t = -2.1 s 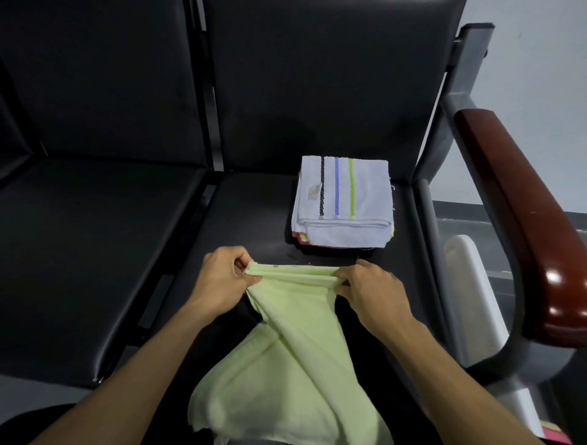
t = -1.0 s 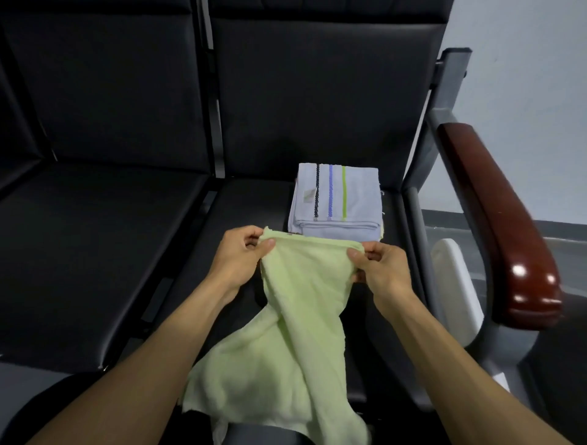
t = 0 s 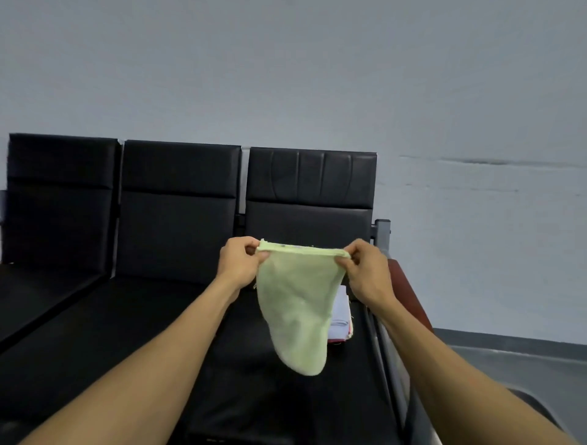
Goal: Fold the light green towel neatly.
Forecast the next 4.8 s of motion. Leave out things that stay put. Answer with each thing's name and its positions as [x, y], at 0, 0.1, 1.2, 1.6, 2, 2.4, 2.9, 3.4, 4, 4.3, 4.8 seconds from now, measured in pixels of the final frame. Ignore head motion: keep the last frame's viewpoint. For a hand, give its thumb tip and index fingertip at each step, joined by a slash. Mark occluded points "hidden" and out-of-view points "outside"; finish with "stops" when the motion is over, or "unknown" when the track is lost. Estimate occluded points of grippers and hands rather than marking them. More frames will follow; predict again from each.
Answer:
light green striped towel: [299, 303] [306, 296] [291, 395] [292, 383] [290, 395] [290, 394] [290, 390] [289, 394] [289, 403] [292, 378] [306, 339]
left hand: [268, 251]/[269, 248] [268, 250]/[270, 247] [271, 326]/[272, 333] [280, 314]/[281, 329] [279, 364]/[270, 353] [271, 367]/[277, 347] [267, 373]/[274, 354] [290, 370]/[283, 354] [278, 377]/[273, 361] [280, 361]/[279, 337] [292, 341]/[296, 323]
right hand: [338, 255]/[342, 260] [342, 251]/[345, 255] [325, 330]/[330, 336] [323, 317]/[327, 333] [315, 377]/[319, 358] [316, 375]/[309, 354] [314, 381]/[312, 358] [286, 376]/[294, 357] [308, 375]/[313, 365] [315, 364]/[314, 343] [328, 336]/[319, 326]

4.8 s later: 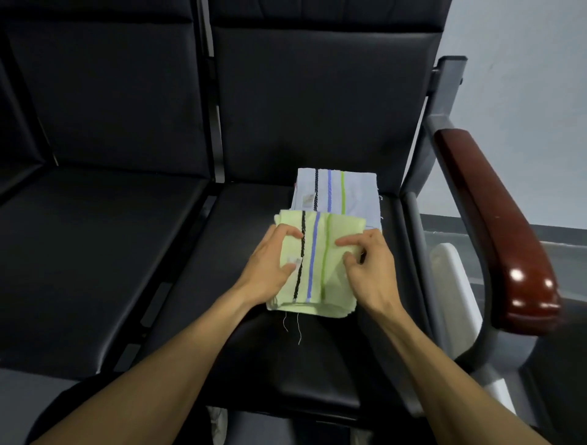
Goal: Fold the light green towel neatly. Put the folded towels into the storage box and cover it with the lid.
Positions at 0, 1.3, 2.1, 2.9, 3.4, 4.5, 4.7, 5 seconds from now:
light green striped towel: [316, 262] [326, 227] [545, 184] [459, 370] stops
stack of folded towels with pale blue top: [338, 195] [334, 260] outside outside outside hidden hidden hidden
white storage box lid: [456, 312] [456, 312] [456, 312] [456, 312] [456, 312] [559, 417] [578, 425] [565, 444]
left hand: [295, 261]/[302, 236] [323, 201]/[315, 215] outside [538, 327]/[492, 305] [532, 327]/[512, 312] [537, 327]/[534, 323] [555, 325]/[552, 327] [540, 332]/[519, 322]
right hand: [350, 254]/[337, 240] [350, 202]/[364, 211] outside [576, 341]/[582, 336] [578, 342]/[573, 335] [573, 373]/[555, 369] [578, 380]/[562, 376] [577, 377]/[555, 370]

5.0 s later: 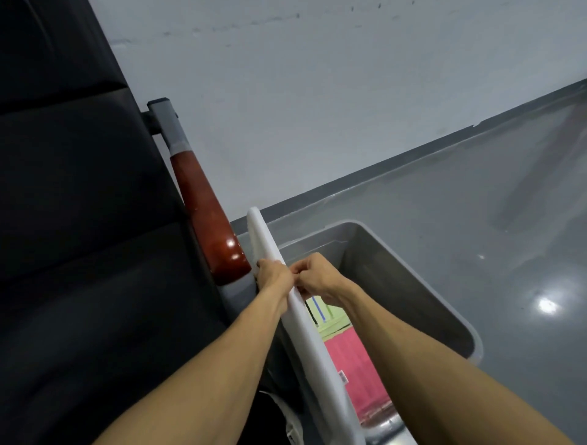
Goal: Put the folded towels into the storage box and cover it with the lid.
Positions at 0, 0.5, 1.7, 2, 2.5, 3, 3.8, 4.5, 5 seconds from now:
white storage box lid: [299, 330] [339, 335] [371, 313] [366, 315] [361, 322] [372, 329] [361, 321] [366, 310] [365, 311]
clear plastic box latch: [385, 430] [385, 430] [385, 430] [385, 430] [385, 430] [385, 430] [385, 430] [385, 430] [455, 410]
left hand: [274, 267]/[270, 266] [292, 250]/[296, 245] [376, 283]/[372, 263] [387, 292]/[382, 272] [375, 325]/[365, 288] [383, 362]/[369, 303] [371, 343]/[356, 291] [416, 413]/[412, 378] [419, 425]/[414, 380]
right hand: [297, 282]/[289, 285] [323, 248]/[327, 255] [398, 244]/[404, 242] [414, 262]/[413, 253] [371, 280]/[379, 263] [377, 288]/[392, 268] [365, 280]/[380, 260] [434, 347]/[450, 339] [441, 347]/[448, 372]

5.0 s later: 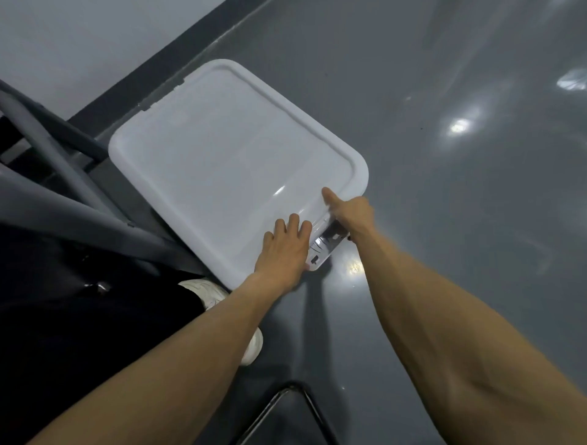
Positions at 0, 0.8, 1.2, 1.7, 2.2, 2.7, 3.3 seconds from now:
white storage box lid: [238, 174] [237, 173] [237, 177] [261, 177] [242, 162] stops
clear plastic box latch: [326, 243] [322, 231] [311, 241] hidden hidden hidden hidden
left hand: [310, 263]/[302, 228] [310, 242]/[303, 227] [291, 218]/[288, 217] [182, 127]/[182, 115] [173, 101]/[159, 106] [172, 96]/[153, 101] [162, 117]/[151, 89]
right hand: [326, 188]/[337, 209] [328, 193]/[336, 212] [313, 181]/[335, 159] [202, 144]/[205, 122] [184, 112]/[194, 108] [184, 108]/[187, 94] [182, 108]/[184, 92]

